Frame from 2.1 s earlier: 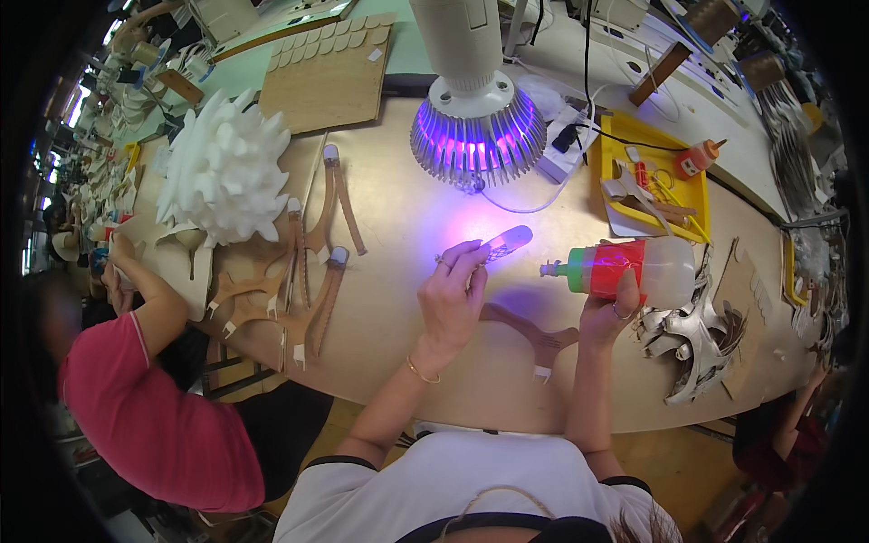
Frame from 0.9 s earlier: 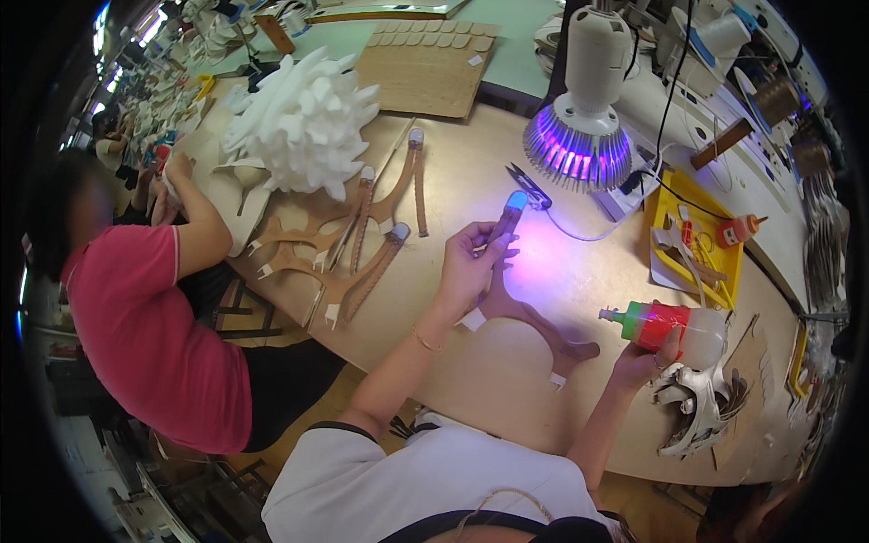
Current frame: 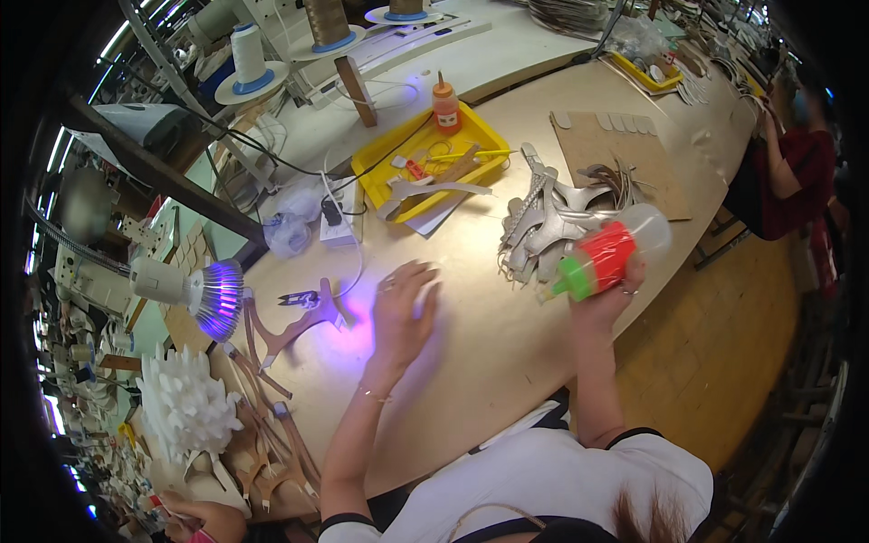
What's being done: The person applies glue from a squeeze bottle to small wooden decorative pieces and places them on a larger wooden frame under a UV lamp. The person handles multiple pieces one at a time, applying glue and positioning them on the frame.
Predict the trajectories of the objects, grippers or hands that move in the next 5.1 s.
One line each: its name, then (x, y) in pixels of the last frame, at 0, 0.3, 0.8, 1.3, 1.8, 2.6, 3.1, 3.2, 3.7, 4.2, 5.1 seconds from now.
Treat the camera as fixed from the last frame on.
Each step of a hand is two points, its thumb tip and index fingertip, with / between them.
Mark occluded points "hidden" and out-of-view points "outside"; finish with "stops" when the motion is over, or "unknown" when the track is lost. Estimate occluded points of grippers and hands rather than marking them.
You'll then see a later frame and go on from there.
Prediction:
glue squeeze bottle with green cap and red label: (608, 254) (700, 282) (704, 286) (657, 249) (568, 259) (402, 269) (379, 274) (375, 275) (373, 283) (473, 272) (409, 282)
tan branched strap piece: (568, 221) (603, 220) (440, 276) (386, 390) (374, 397) (352, 423) (349, 360) (345, 360) (365, 378) (366, 402) (336, 400)
left hand: (423, 289)/(421, 275) (576, 240)/(581, 221) (453, 282)/(450, 263) (425, 418)/(408, 399) (444, 340)/(454, 334) (397, 335)/(375, 318) (368, 335)/(353, 332) (364, 335)/(350, 332) (358, 334)/(353, 326) (359, 373)/(377, 364) (385, 339)/(396, 341)
right hand: (631, 255)/(605, 227) (722, 289)/(705, 257) (727, 291)/(712, 263) (683, 243)/(658, 222) (589, 252)/(555, 231) (427, 238)/(373, 270) (399, 245)/(352, 275) (396, 247)/(349, 276) (389, 260)/(347, 275) (494, 274)/(454, 248) (382, 315)/(391, 270)

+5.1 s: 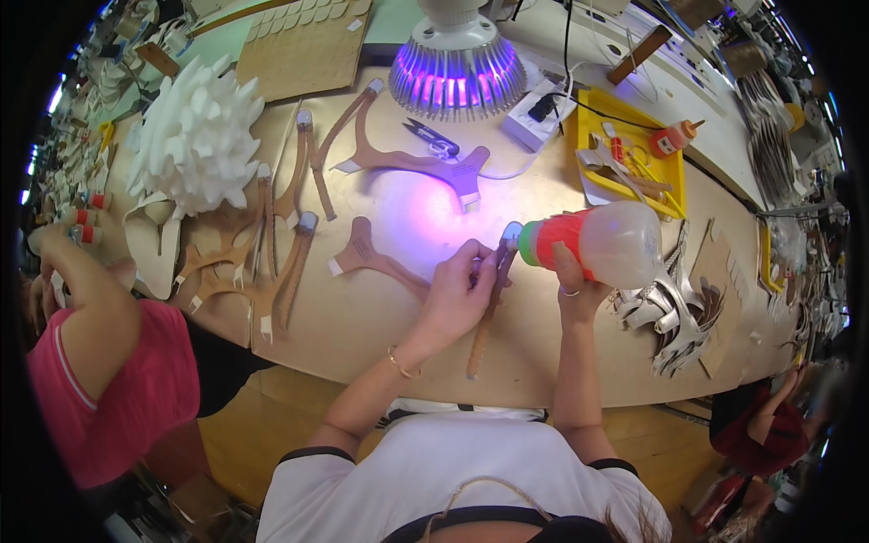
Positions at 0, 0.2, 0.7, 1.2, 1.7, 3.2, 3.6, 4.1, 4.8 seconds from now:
glue squeeze bottle with green cap and red label: (589, 244) (573, 242) (569, 240) (569, 245) (574, 241) (586, 230) (574, 233) (575, 224) (614, 230)
tan branched strap piece: (403, 276) (403, 276) (401, 277) (399, 275) (400, 276) (392, 273) (391, 272) (391, 272) (386, 258)
left hand: (492, 256)/(494, 265) (495, 256)/(496, 265) (496, 261)/(494, 270) (489, 258)/(492, 267) (488, 257)/(492, 267) (476, 253)/(482, 261) (480, 259)/(482, 267) (482, 263)/(483, 269) (478, 260)/(477, 254)
right hand: (541, 245)/(577, 217) (525, 244)/(553, 218) (519, 242)/(540, 227) (520, 243)/(544, 225) (525, 244)/(551, 225) (548, 226)/(575, 210) (525, 230)/(549, 212) (526, 223)/(548, 206) (597, 218)/(621, 210)

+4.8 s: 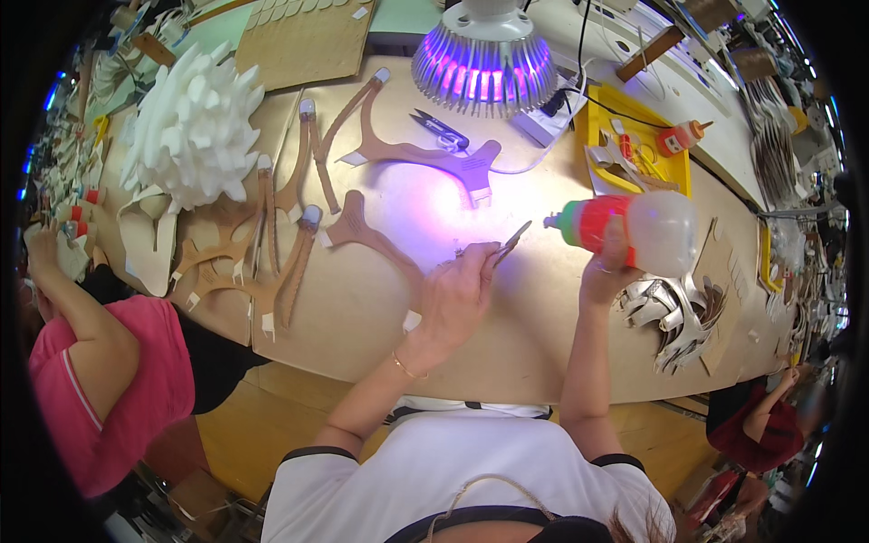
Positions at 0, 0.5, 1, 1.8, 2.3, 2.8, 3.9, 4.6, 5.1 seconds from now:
glue squeeze bottle with green cap and red label: (626, 229) (600, 265) (590, 253) (613, 245) (607, 255) (607, 240) (648, 276) (654, 286) (678, 283)
tan branched strap piece: (394, 254) (399, 252) (402, 241) (417, 256) (420, 257) (420, 259) (404, 293) (396, 191) (377, 219)
left hand: (489, 256)/(487, 251) (494, 258)/(498, 253) (500, 240)/(502, 235) (519, 245)/(512, 252) (519, 248)/(516, 256) (512, 253)/(514, 260) (484, 246)/(490, 247) (407, 133)/(390, 128) (574, 215)/(580, 207)
right hand: (610, 217)/(633, 209) (630, 293)/(577, 237) (603, 296)/(573, 225) (563, 251)/(630, 205) (544, 255)/(579, 217) (556, 239)/(597, 208) (653, 270)/(662, 258) (660, 280)/(666, 269) (699, 290)/(684, 268)

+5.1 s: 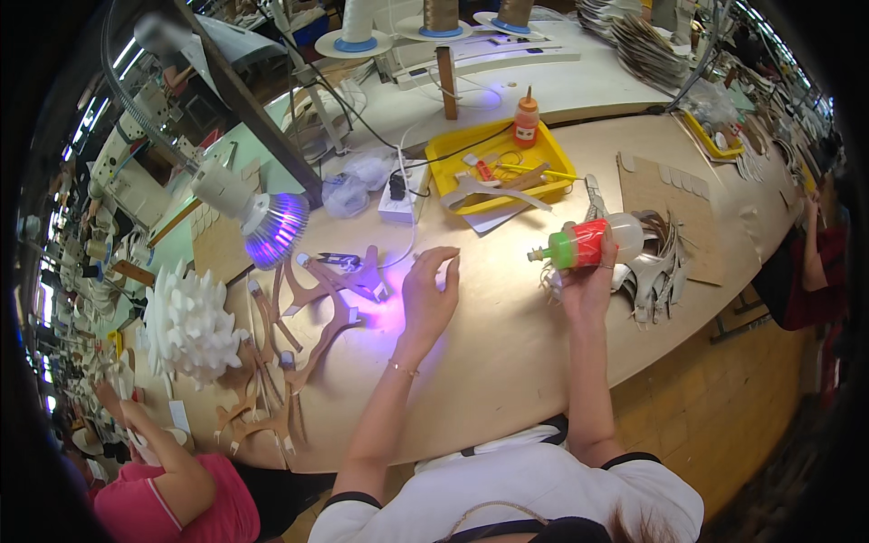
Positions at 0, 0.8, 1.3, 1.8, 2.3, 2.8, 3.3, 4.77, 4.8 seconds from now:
glue squeeze bottle with green cap and red label: (592, 243) (646, 253) (646, 255) (645, 256) (606, 244) (704, 338) (700, 400) (572, 318) (572, 316)
silver and tan strap piece: (494, 191) (480, 170) (492, 153) (481, 165) stops
left hand: (455, 260)/(456, 251) (479, 204)/(490, 185) (488, 169)/(482, 159) (505, 229)/(497, 218) (480, 239)/(477, 231) (469, 245)/(466, 237) (528, 296)/(530, 287) (482, 295)/(480, 281) (481, 294)/(478, 280)
right hand: (613, 233)/(593, 225) (665, 248)/(646, 238) (665, 256)/(646, 241) (663, 254)/(644, 241) (621, 240)/(604, 230) (725, 343)/(711, 325) (716, 406)/(706, 389) (552, 360)/(579, 292) (550, 357)/(578, 291)

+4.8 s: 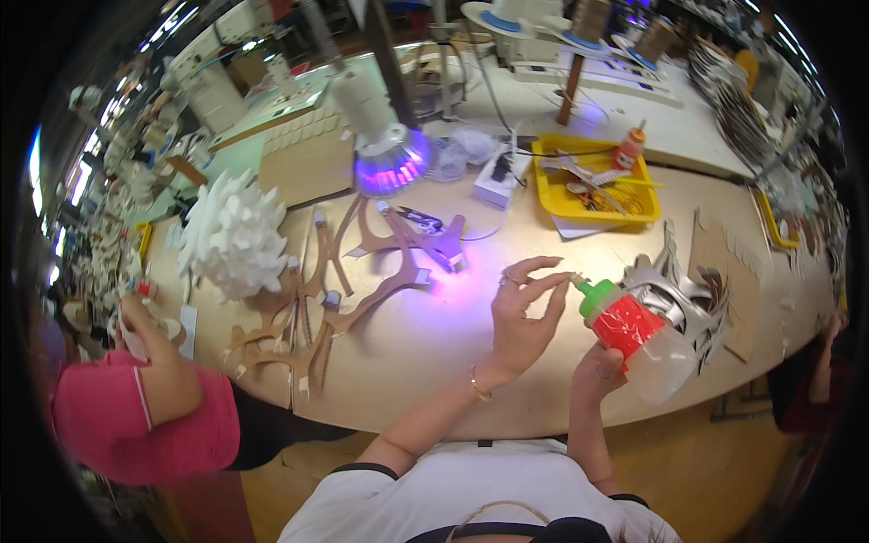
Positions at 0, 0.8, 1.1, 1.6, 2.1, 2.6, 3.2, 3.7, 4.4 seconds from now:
glue squeeze bottle with green cap and red label: (635, 335) (660, 277) (673, 286) (735, 380) (748, 385) (728, 357) (645, 316) (555, 299) (573, 293)
tan branched strap piece: hidden hidden hidden (691, 307) (695, 295) (504, 375) (504, 379) (492, 367) (496, 368)
left hand: (563, 288)/(567, 275) (469, 234)/(465, 226) (536, 235)/(526, 237) (669, 304)/(672, 287) (677, 302)/(673, 282) (471, 371)/(460, 376) (530, 295)/(527, 291) (463, 285)/(466, 277) (466, 289)/(464, 286)
right hand: (613, 365)/(642, 316) (666, 283)/(666, 260) (696, 288)/(683, 265) (753, 387)/(742, 359) (765, 401)/(755, 357) (750, 371)/(727, 327) (683, 310)/(637, 273) (536, 285)/(543, 272) (587, 226)/(598, 222)

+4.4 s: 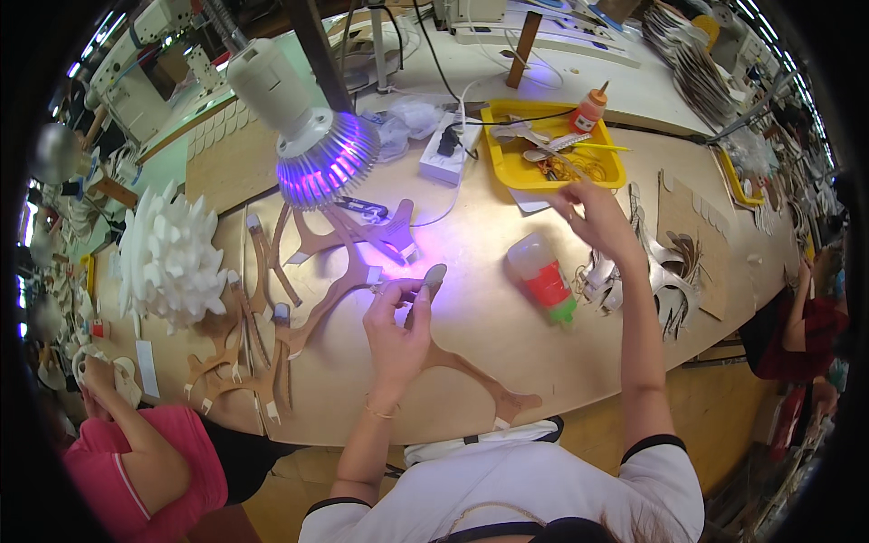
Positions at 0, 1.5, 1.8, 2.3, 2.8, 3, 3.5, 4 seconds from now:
tan branched strap piece: (471, 371) (471, 345) (489, 330) (470, 318) (490, 332) (474, 327) stops
black thread snips: (363, 209) (366, 200) (424, 139) (463, 281) (459, 276) (462, 273) (468, 272) (490, 287)
left hand: (426, 291)/(423, 287) (372, 283)/(376, 281) (390, 276)/(403, 278) (407, 263)/(422, 259) (428, 270)/(437, 263) (438, 272)/(447, 266) (445, 273)/(456, 264) (448, 273)/(455, 268)
right hand: (552, 204)/(562, 197) (376, 206)/(376, 191) (420, 146)/(424, 135) (467, 298)/(468, 264) (467, 292)/(470, 267) (463, 289)/(469, 263) (468, 287)/(476, 263) (467, 281)/(484, 274)

